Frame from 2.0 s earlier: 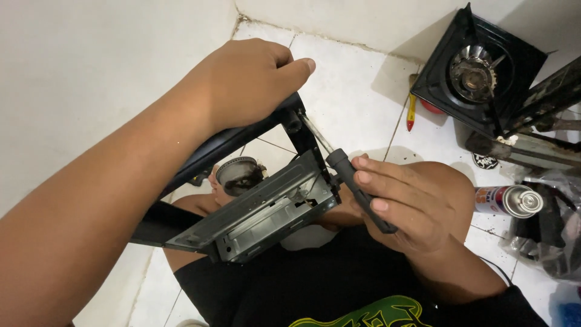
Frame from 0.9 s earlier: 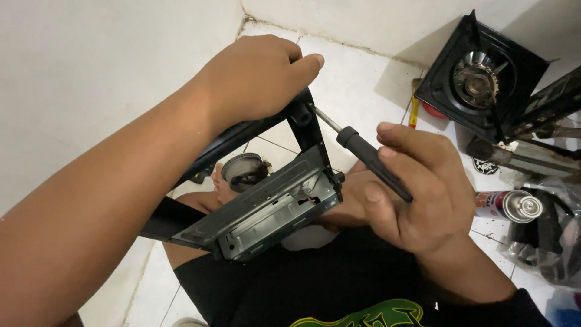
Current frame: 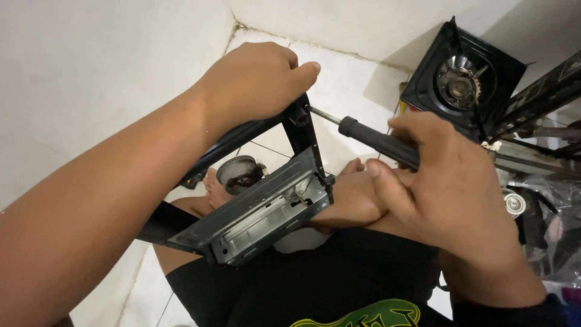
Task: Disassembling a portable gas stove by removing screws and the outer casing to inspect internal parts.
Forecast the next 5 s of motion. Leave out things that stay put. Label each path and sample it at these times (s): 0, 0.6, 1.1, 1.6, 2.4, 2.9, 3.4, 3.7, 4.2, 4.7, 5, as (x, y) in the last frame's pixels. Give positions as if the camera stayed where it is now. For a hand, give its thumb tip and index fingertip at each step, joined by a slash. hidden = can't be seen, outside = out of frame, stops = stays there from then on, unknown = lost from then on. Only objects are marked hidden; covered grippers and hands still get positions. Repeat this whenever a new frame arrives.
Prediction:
black-handled screwdriver: (366, 136) (363, 140) (371, 138) (368, 132) (358, 138) (369, 134) (356, 145) (371, 140) (435, 139) (331, 127) hidden
left hand: (308, 67)/(287, 94) (309, 65)/(288, 94) (312, 65)/(289, 94) (314, 67)/(291, 94) (313, 66)/(289, 91) (312, 66)/(291, 91) (313, 64)/(288, 93) (314, 65)/(291, 93) (316, 68)/(295, 94) (330, 58)/(302, 70) (321, 40)/(304, 46)
right hand: (378, 158)/(397, 133) (368, 166)/(394, 135) (374, 147)/(404, 130) (368, 135)/(394, 118) (355, 162)/(365, 148) (362, 148)/(386, 114) (353, 168)/(370, 152) (342, 153)/(391, 129) (456, 155)/(494, 143) (308, 147)/(311, 101) (307, 130)/(302, 102)

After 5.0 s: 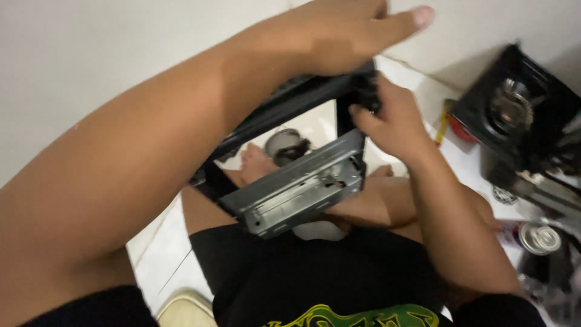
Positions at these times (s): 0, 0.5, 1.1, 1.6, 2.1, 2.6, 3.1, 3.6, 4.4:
black portable gas stove body: (290, 150) (313, 130) (308, 132) (310, 129) (276, 143) (273, 140) (218, 152) (214, 190) (234, 116)
black-handled screwdriver: hidden hidden hidden hidden (415, 85) (420, 126) (424, 155) hidden hidden
left hand: (417, 19)/(381, 29) (213, 132)/(214, 67) (233, 129)/(214, 96) (228, 130)/(213, 103) (216, 141)/(196, 107) (212, 189)/(176, 172) (187, 287)/(180, 265) (80, 310)/(90, 294) (212, 162)/(162, 138)
right hand: (358, 115)/(359, 87) (381, 95)/(387, 83) (389, 95)/(385, 81) (391, 92)/(384, 75) (405, 96)/(394, 64) (433, 144)/(441, 139) (415, 160)/(420, 152) (454, 186)/(454, 184) (459, 162)/(460, 158)

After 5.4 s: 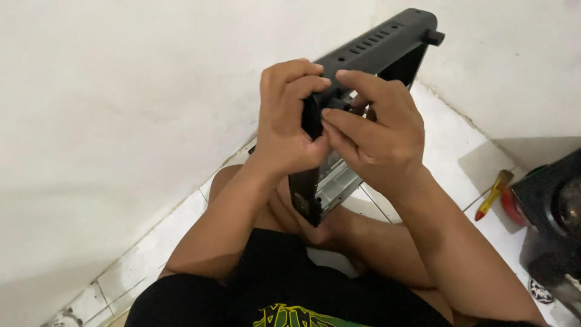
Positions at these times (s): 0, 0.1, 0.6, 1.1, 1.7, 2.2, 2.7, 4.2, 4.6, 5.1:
black portable gas stove body: (363, 73) (363, 68) (353, 77) (349, 79) (346, 76) (342, 77) (342, 76) (342, 105) stops
black-handled screwdriver: hidden hidden (411, 110) hidden hidden hidden hidden (449, 156) (451, 187) (420, 166)
left hand: (331, 119)/(324, 85) (330, 120)/(324, 86) (333, 117)/(323, 86) (335, 120)/(325, 89) (334, 123)/(325, 91) (333, 126)/(324, 91) (333, 125)/(323, 91) (325, 120)/(316, 88) (323, 122)/(315, 90) (320, 124)/(312, 91)
right hand: (331, 114)/(328, 111) (330, 117)/(326, 113) (330, 115)/(326, 114) (329, 122)/(327, 121) (331, 126)/(329, 122) (330, 125)/(327, 118) (330, 122)/(331, 120) (440, 165)/(456, 139) (457, 200)/(493, 177) (436, 180)/(486, 171)

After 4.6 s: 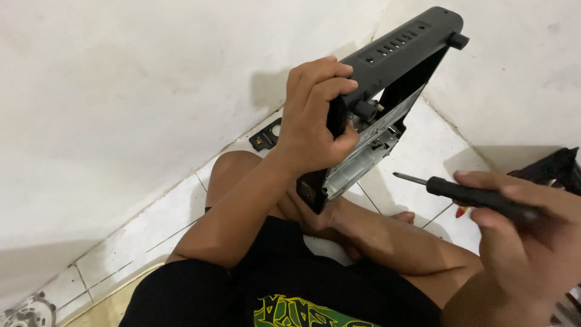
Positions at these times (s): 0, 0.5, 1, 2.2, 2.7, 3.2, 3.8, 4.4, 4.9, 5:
black-handled screwdriver: (468, 194) (442, 172) (432, 159) (422, 163) (418, 160) (422, 158) (415, 151) (416, 159) (414, 166) (414, 166)
right hand: (472, 206)/(510, 188) (455, 186)/(508, 181) (441, 175)/(493, 169) (420, 173)/(459, 167) (424, 171)/(449, 160) (435, 170)/(454, 154) (428, 155)/(445, 143) (424, 172)/(441, 157) (416, 184)/(443, 161) (419, 175)/(436, 166)

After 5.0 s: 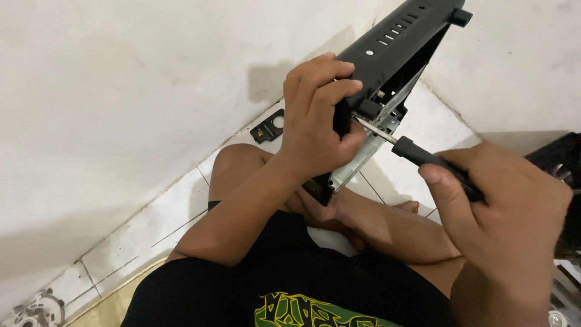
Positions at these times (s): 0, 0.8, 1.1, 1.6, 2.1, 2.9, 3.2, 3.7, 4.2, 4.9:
black portable gas stove body: (379, 91) (389, 94) (386, 95) (394, 100) (416, 98) (457, 187) (444, 220) (431, 241) (442, 227) (455, 201)
black-handled screwdriver: (421, 158) (432, 157) (426, 163) (433, 167) (471, 219) (580, 237) (558, 271) (542, 299) (555, 263) (568, 215)
left hand: (355, 115)/(357, 85) (360, 119)/(367, 89) (359, 119)/(365, 90) (367, 124)/(372, 97) (398, 149)/(405, 118) (511, 306)/(522, 306) outside (408, 230)/(423, 205) (366, 192)/(362, 170) (358, 167)/(365, 141)
right hand: (427, 167)/(445, 157) (417, 173)/(456, 147) (435, 176)/(449, 165) (428, 183)/(445, 154) (436, 216)/(453, 178) (560, 233)/(527, 206) (539, 269)/(522, 264) (518, 288)/(506, 282) (537, 260)/(518, 265) (558, 211)/(517, 214)

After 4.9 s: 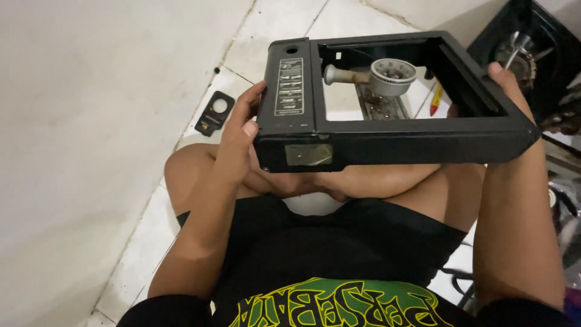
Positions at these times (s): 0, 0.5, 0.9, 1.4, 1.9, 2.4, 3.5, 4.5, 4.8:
black portable gas stove body: (386, 104) (373, 92) (358, 92) (351, 93) (359, 91) (344, 75) (325, 81) (343, 71) (340, 77)
black-handled screwdriver: (509, 64) (466, 45) (426, 61) (414, 65) (422, 61) (421, 100) (405, 75) (415, 64) (415, 67)
left hand: (256, 122)/(264, 82) (273, 99)/(260, 72) (265, 80)/(257, 81) (270, 64)/(264, 78) (308, 122)/(294, 57) (303, 138)/(316, 112) (240, 78)/(224, 83) (278, 117)/(289, 77) (276, 123)/(288, 77)
right hand: (497, 65)/(461, 84) (459, 35)/(437, 60) (429, 36)/(418, 62) (419, 52)/(416, 78) (411, 55)/(415, 82) (410, 64)/(409, 81) (386, 80)/(396, 74) (411, 68)/(405, 79) (405, 73)/(404, 79)

